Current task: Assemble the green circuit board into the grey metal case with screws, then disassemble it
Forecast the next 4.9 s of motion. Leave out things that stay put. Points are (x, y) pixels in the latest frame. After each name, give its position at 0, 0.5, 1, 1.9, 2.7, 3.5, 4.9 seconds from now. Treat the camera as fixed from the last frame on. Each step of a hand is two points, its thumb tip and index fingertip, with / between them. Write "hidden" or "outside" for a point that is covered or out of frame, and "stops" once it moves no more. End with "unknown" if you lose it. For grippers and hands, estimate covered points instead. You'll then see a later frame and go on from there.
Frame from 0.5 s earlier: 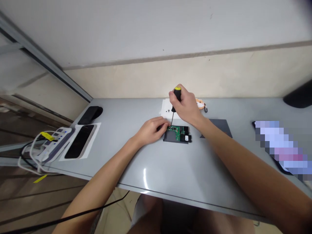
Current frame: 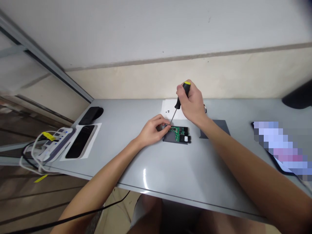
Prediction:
black and yellow screwdriver: (179, 103) (183, 99) (179, 104) (175, 109) stops
left hand: (169, 127)/(171, 128) (170, 124)/(172, 126) (168, 124)/(172, 120) (163, 125)/(169, 128) stops
right hand: (177, 84)/(182, 94) (183, 78)/(184, 90) (177, 84)/(183, 94) (169, 95)/(177, 102) (165, 93)/(172, 97) (178, 77)/(170, 94) (171, 86)/(177, 99)

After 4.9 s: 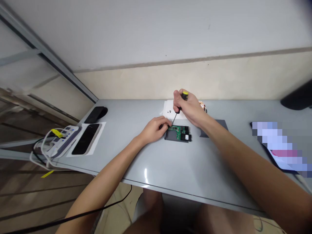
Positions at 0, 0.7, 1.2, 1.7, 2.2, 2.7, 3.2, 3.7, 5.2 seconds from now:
black and yellow screwdriver: (179, 108) (219, 108) (223, 126) (199, 134) (211, 101) (190, 111) (190, 110) (193, 110) (194, 115)
grey case base with green circuit board: (177, 134) (178, 133) (180, 133) (181, 139) (183, 138) (180, 131) stops
grey metal case cover: (217, 127) (217, 127) (202, 128) (183, 132) (183, 131) (180, 125) (180, 124) (180, 124) (183, 123)
left hand: (166, 124)/(171, 128) (170, 143)/(175, 123) (169, 141)/(174, 123) (173, 142)/(174, 122) (176, 140)/(177, 125) (170, 121)/(162, 131) (172, 123)/(165, 131) (175, 133)/(170, 130) (169, 126)/(170, 126)
right hand: (173, 86)/(179, 99) (202, 117)/(199, 111) (210, 138)/(201, 126) (193, 144)/(184, 132) (235, 73)/(209, 91) (193, 100)/(188, 110) (193, 100)/(188, 110) (198, 97)/(190, 108) (206, 91)/(199, 110)

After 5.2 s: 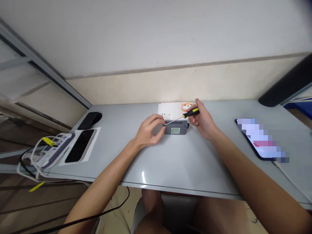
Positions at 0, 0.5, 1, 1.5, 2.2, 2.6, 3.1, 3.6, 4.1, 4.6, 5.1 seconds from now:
black and yellow screwdriver: (186, 115) (186, 115) (185, 115) (185, 116) (186, 115) (188, 110) (186, 111) (201, 111) (200, 114) (201, 114) (184, 113)
left hand: (163, 127)/(165, 127) (164, 127)/(166, 127) (164, 127)/(165, 126) (163, 126)/(166, 127) (163, 127)/(165, 127) (163, 127)/(165, 128) (159, 127)/(161, 125) (168, 126)/(173, 123) (173, 129)/(178, 125) (173, 129)/(180, 127) (173, 131)/(180, 128)
right hand: (194, 94)/(190, 111) (194, 95)/(189, 111) (194, 95)/(190, 110) (192, 97)/(189, 111) (192, 97)/(189, 111) (196, 95)/(191, 108) (191, 99)/(187, 110) (206, 98)/(207, 107) (205, 104)/(204, 110) (204, 103)/(204, 111) (187, 104)/(184, 111)

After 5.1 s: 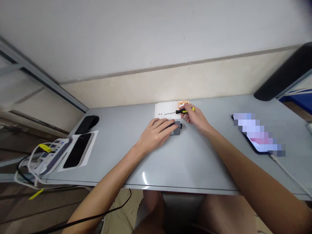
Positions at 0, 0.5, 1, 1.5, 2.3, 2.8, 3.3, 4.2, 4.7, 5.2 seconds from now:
black and yellow screwdriver: (180, 112) (176, 113) (186, 105) (186, 106) (190, 108) (185, 113) (185, 113) (174, 114) (192, 109) (194, 111)
grey case base with green circuit board: (175, 131) (174, 132) (169, 128) (170, 128) hidden hidden hidden hidden hidden hidden
grey metal case cover: (175, 124) (174, 125) (169, 121) (170, 132) (173, 128) (173, 127) (172, 128) (167, 127) stops
left hand: (169, 130)/(177, 127) (168, 131)/(178, 128) (161, 125)/(159, 122) (161, 124)/(161, 122) (162, 122)/(159, 132) (159, 125)/(161, 120) (162, 130)/(165, 124) (159, 126)/(163, 122) (163, 127)/(168, 123) (163, 128)/(170, 121)
right hand: (183, 103)/(180, 110) (179, 107)/(175, 112) (193, 95)/(187, 104) (196, 97)/(189, 104) (197, 99)/(196, 106) (191, 107)/(190, 111) (192, 106)/(191, 110) (177, 111)/(172, 114) (195, 99)/(197, 107) (200, 103)/(200, 108)

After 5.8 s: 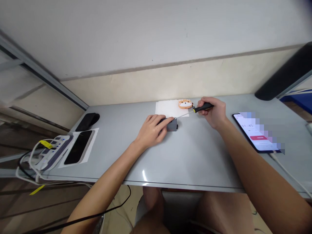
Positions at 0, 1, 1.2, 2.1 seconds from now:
black and yellow screwdriver: (197, 109) (214, 98) (210, 108) (180, 130)
left hand: (164, 126)/(173, 119) (165, 122)/(166, 119) stops
right hand: (201, 99)/(203, 106) (224, 84)/(224, 95) (216, 88)/(218, 102) (176, 119)/(179, 132)

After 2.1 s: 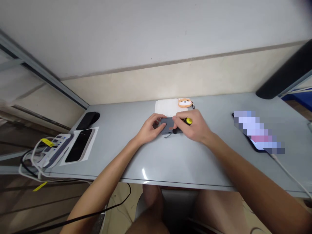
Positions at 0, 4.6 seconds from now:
black and yellow screwdriver: (178, 129) (216, 135)
grey metal case cover: (168, 125) (167, 133)
right hand: (174, 117)/(178, 131) (220, 130)/(205, 136)

